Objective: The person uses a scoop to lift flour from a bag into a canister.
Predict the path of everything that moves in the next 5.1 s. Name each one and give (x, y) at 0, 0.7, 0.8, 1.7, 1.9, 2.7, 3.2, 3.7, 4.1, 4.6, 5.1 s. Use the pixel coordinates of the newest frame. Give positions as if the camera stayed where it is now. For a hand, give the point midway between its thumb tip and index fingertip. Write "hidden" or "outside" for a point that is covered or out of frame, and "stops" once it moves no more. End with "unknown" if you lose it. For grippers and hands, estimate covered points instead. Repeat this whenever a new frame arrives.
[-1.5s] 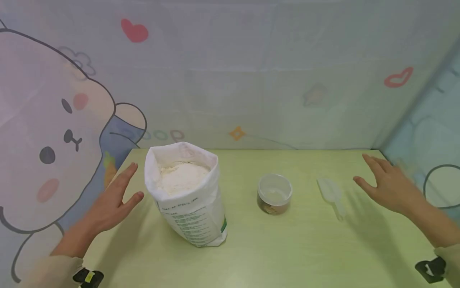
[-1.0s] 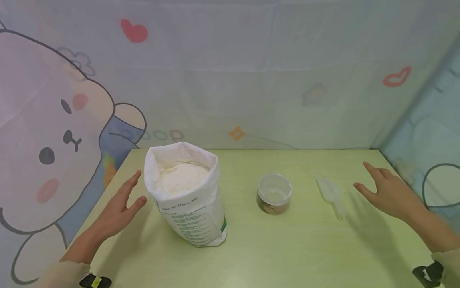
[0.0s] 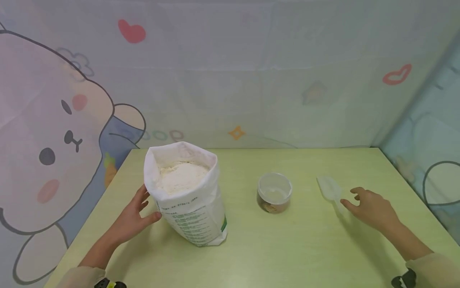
translucent plastic scoop: (331, 192) (331, 192) (331, 192) (332, 191) (331, 191) (329, 191) (326, 186) (325, 173) (320, 158) (307, 147) (292, 135)
left hand: (161, 192) (169, 198) stops
right hand: (337, 193) (332, 199) (332, 199) (331, 199) (331, 199) (332, 198) (333, 191) (332, 178) (331, 163) (319, 150) (308, 136)

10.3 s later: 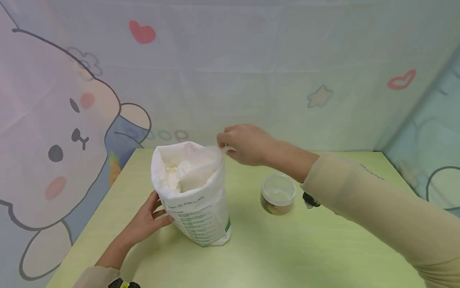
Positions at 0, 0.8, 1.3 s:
translucent plastic scoop: (203, 161) (228, 143) (247, 138)
right hand: (226, 151) (249, 140) (268, 136)

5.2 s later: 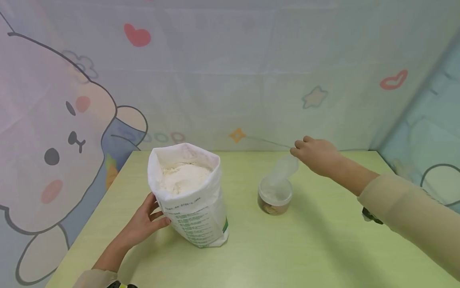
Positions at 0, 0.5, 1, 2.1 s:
translucent plastic scoop: (285, 169) (287, 174) (290, 158) (261, 130)
right hand: (296, 156) (302, 169) (303, 157) (278, 128)

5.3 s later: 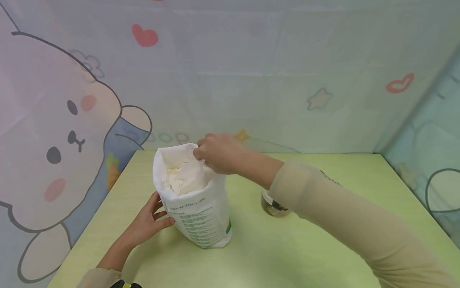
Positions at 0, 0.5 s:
right hand: (206, 160) (212, 152)

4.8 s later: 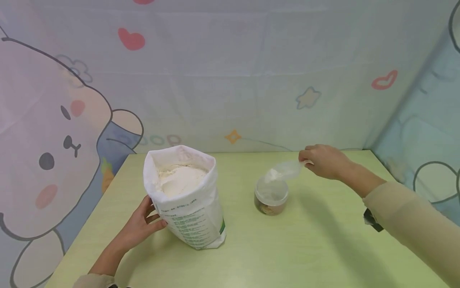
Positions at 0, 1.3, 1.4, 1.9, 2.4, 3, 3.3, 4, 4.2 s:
translucent plastic scoop: (285, 170) (287, 170) (287, 170) (287, 168) (287, 168) (284, 172) (281, 169) (270, 143) (261, 137)
right hand: (297, 164) (296, 156) (295, 155) (293, 155) (296, 155) (297, 167) (294, 164) (284, 140) (277, 133)

